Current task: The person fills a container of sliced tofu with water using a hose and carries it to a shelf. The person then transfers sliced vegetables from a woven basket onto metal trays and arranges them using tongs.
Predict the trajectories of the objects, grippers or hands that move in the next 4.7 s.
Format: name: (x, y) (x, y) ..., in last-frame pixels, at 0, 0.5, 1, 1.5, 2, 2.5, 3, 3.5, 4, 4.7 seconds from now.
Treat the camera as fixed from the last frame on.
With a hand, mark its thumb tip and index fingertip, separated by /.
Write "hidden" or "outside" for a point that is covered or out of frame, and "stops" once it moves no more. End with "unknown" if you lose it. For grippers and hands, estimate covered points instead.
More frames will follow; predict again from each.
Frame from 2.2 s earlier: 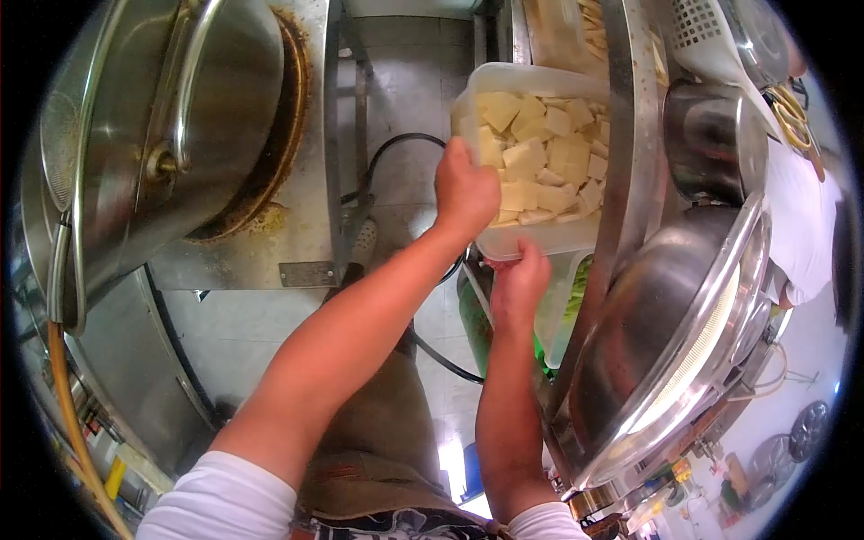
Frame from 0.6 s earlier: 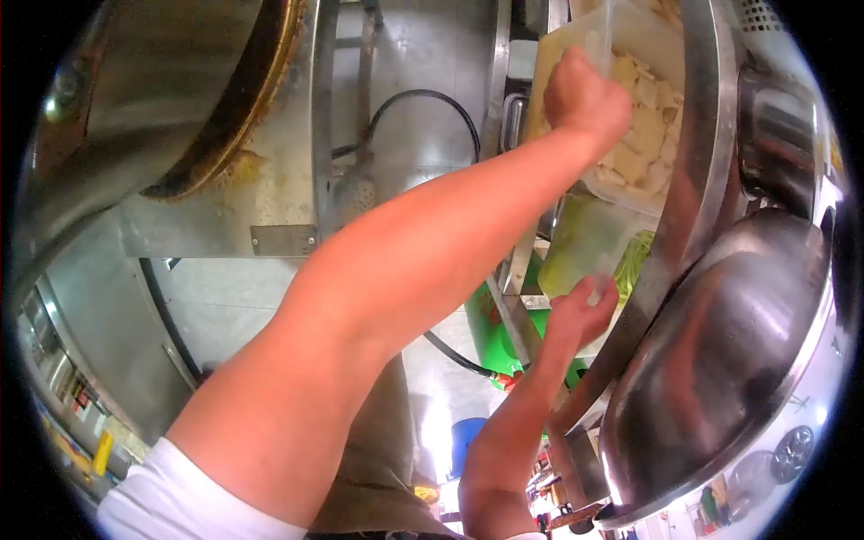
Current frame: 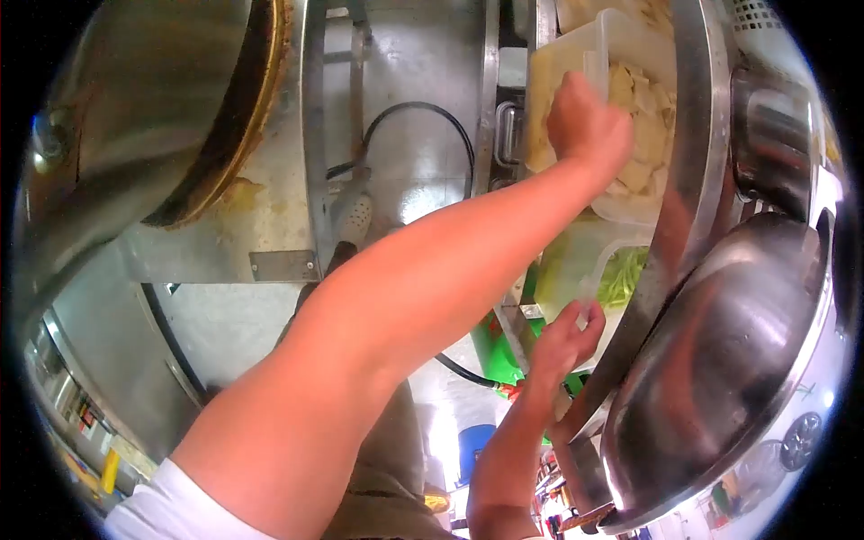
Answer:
plastic container of sliced tofu: (610, 121) (613, 124) (619, 122) (651, 140) hidden hidden hidden hidden hidden hidden
metal tongs with yellow tips: hidden hidden hidden hidden hidden hidden (420, 495) (420, 495) (436, 492) (393, 516)
left hand: (600, 111)/(587, 97) (608, 136)/(598, 125) (613, 117)/(607, 110) (441, 340)/(442, 341) (299, 450)/(318, 452) (402, 489)/(391, 471) (435, 501)/(424, 480) (479, 502)/(476, 483) (466, 489)/(470, 476) (460, 505)/(457, 502)
right hand: (577, 306)/(590, 303) (575, 304)/(591, 300) (567, 303)/(584, 297) (459, 409)/(493, 381) (413, 481)/(394, 472) (402, 503)/(391, 490) (383, 500)/(375, 489) (419, 503)/(410, 494) (443, 503)/(434, 499) (398, 527)/(395, 522)

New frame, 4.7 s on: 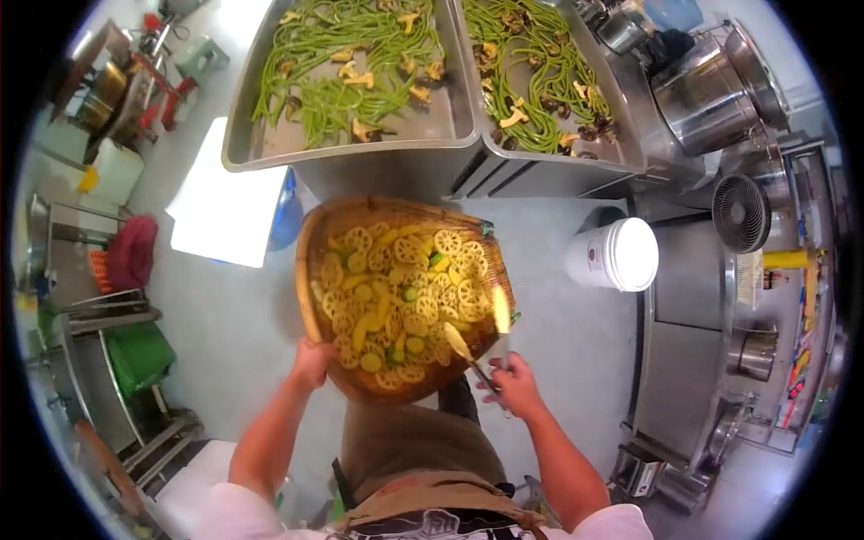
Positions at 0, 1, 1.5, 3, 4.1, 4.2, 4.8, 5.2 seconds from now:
woven bamboo basket: (402, 297) (394, 362) (490, 413) (468, 386) (546, 410) (570, 405) (590, 344) (618, 336)
metal tongs with yellow tips: (489, 354) (538, 335) (602, 296) (556, 206) (508, 140) (531, 129) (527, 80) (528, 91)
left hand: (333, 351)/(337, 340) (330, 465)/(322, 437) (417, 537)/(394, 511) (488, 497)/(468, 492) (583, 537)/(578, 539) (616, 532)/(612, 535) (604, 512)/(595, 512) (613, 521)/(598, 519)
right hand: (494, 374)/(492, 361) (513, 369)/(515, 363) (589, 350)/(590, 346) (563, 272)/(560, 272) (545, 204)/(540, 206) (563, 191)/(549, 195) (560, 146)/(554, 154) (563, 152)/(551, 156)

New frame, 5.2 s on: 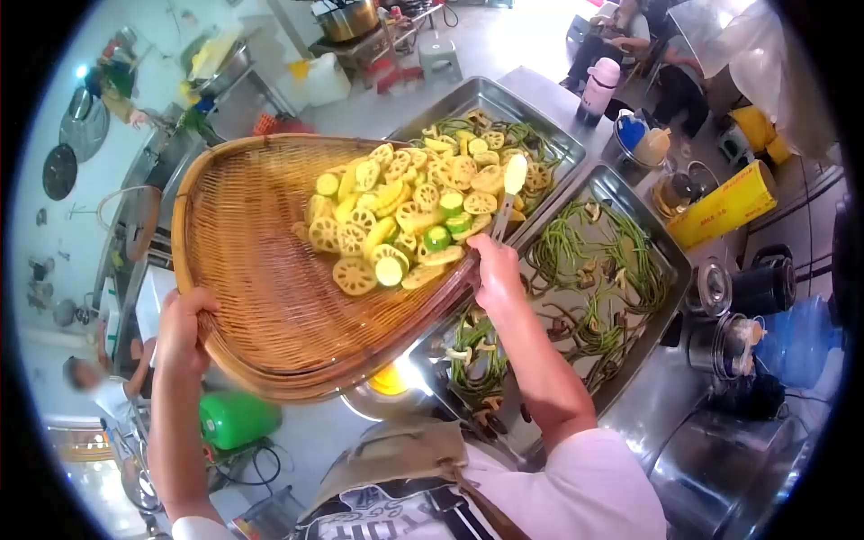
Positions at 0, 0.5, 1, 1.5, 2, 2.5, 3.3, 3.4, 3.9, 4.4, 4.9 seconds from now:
woven bamboo basket: (327, 263) (313, 310) (318, 321) (313, 335) (279, 407) (298, 396) (348, 459) (351, 452) (336, 466) (341, 430) (323, 411)
metal tongs with yellow tips: (506, 205) (489, 249) (486, 246) (482, 258) (503, 348) (523, 410) (543, 429) (547, 425) (534, 438) (537, 417) (575, 411)
left hand: (207, 327)/(212, 316) (196, 372)/(194, 348) (211, 377)/(211, 365) (210, 403)/(210, 383) (179, 451)/(176, 431) (180, 387)/(174, 390) (205, 480)/(210, 456) (205, 474)/(210, 456) (214, 491)/(220, 468) (233, 460)/(240, 443) (222, 459)/(224, 440)
right hand: (476, 244)/(470, 243) (454, 289)/(457, 290) (452, 287)/(453, 285) (445, 308)/(447, 307) (451, 387)/(449, 377) (474, 418)/(469, 404) (495, 455)/(491, 446) (497, 451)/(492, 442) (486, 464)/(484, 456) (484, 449)/(488, 439) (551, 458)/(604, 425)

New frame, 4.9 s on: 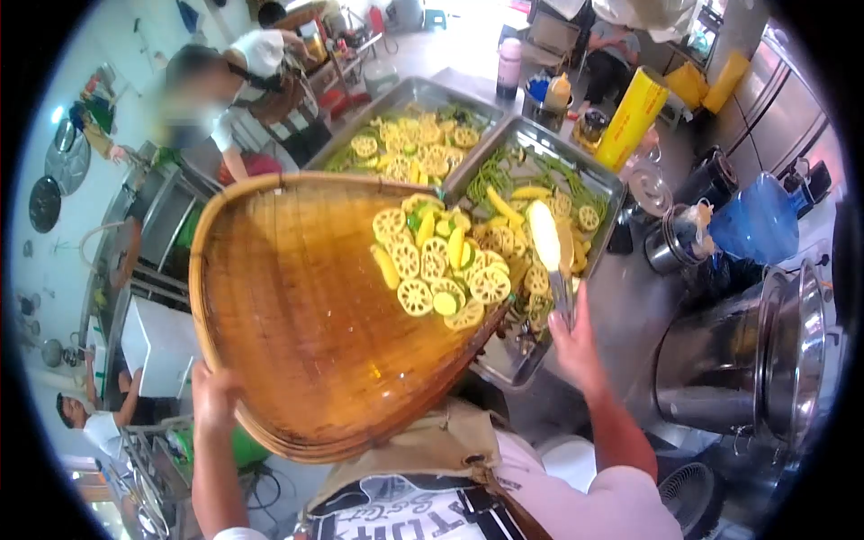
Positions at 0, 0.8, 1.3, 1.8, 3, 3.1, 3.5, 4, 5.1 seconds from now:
woven bamboo basket: (337, 310) (336, 316) (341, 312) (341, 316) (327, 312) (320, 313) (256, 336) (239, 234) (243, 233)
metal tongs with yellow tips: (555, 270) (527, 293) (486, 284) (582, 249) (497, 283) (492, 268) (449, 271) (347, 196) (362, 168)
left hand: (233, 381)/(237, 362) (229, 387)/(230, 371) (233, 388)/(232, 367) (233, 397)/(233, 375) (225, 401)/(222, 382) (222, 407)/(220, 387) (177, 417)/(176, 400) (160, 287)/(160, 272) (156, 269)/(158, 258)
right hand: (551, 317)/(586, 283) (568, 318)/(559, 289) (542, 307)/(525, 275) (578, 301)/(585, 288) (522, 311)/(535, 276) (518, 300)/(534, 266) (454, 302)/(456, 299) (382, 204)/(378, 187) (388, 181)/(388, 170)

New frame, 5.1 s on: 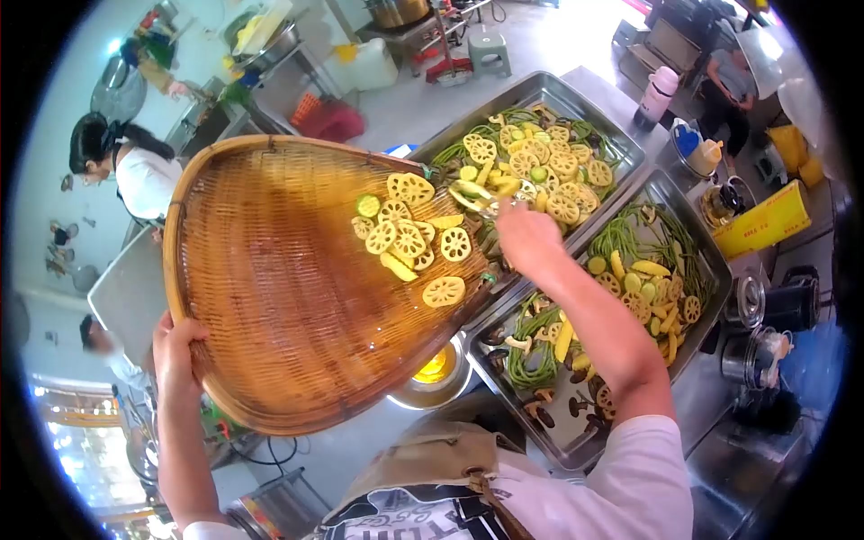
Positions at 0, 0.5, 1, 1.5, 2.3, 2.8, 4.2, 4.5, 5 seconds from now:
woven bamboo basket: (317, 281) (310, 272) (313, 279) (311, 288) (541, 244) (580, 293) (328, 390) (377, 370) (412, 358)
metal tongs with yellow tips: (483, 202) (446, 240) (504, 231) (528, 268) (587, 393) (585, 401) (634, 411) (621, 447) (645, 375)
left hand: (199, 332)/(200, 307) (196, 323)/(198, 292) (196, 329)/(196, 294) (197, 362)/(194, 347) outside/(663, 401) outside/(785, 449) (295, 448)/(291, 442) (356, 434)/(356, 425) (419, 427)/(421, 421)
right hand: (515, 231)/(516, 214) (489, 258)/(490, 242) (550, 256)/(542, 232) (535, 305)/(532, 298) (562, 406)/(549, 406) (602, 436)/(615, 404) (621, 436)/(624, 441) (603, 470)/(608, 469) (637, 400)/(644, 396)

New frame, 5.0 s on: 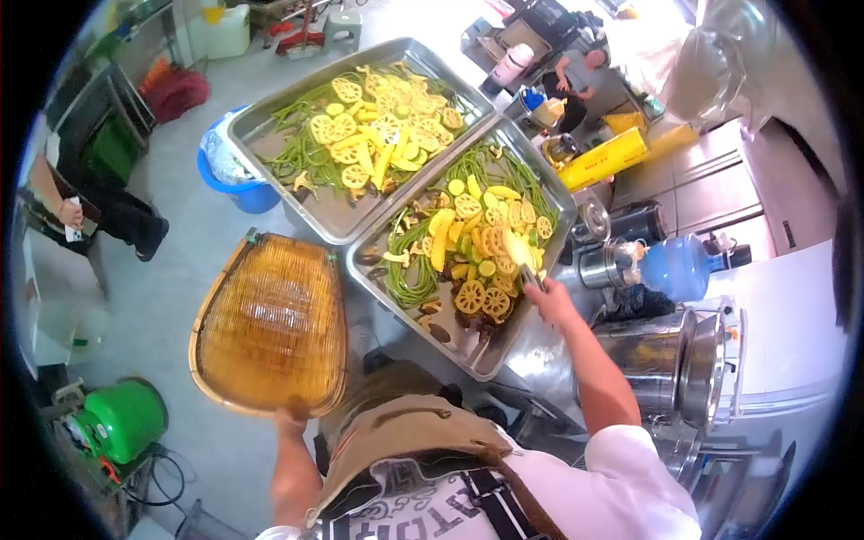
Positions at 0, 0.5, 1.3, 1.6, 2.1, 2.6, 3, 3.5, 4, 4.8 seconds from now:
metal tongs with yellow tips: (527, 267) (494, 290) (531, 204) (518, 200) (403, 137) (425, 134) (451, 96) (439, 119) (421, 121) (518, 187)
left hand: (299, 400)/(298, 394) (262, 408)/(263, 410) (286, 442)/(280, 441) (288, 446)/(288, 442) (317, 468)/(309, 462) (300, 467)/(301, 464) (333, 494)/(332, 491) (286, 459)/(279, 450) (295, 467)/(288, 457) (282, 456)/(279, 450)
right hand: (527, 288)/(530, 288) (508, 317)/(516, 290) (542, 231)/(549, 215) (526, 220)/(532, 215) (432, 162)/(429, 163) (437, 155)/(455, 131) (465, 111)/(474, 100) (455, 133)/(472, 132) (439, 139)/(448, 134) (536, 203)/(537, 204)

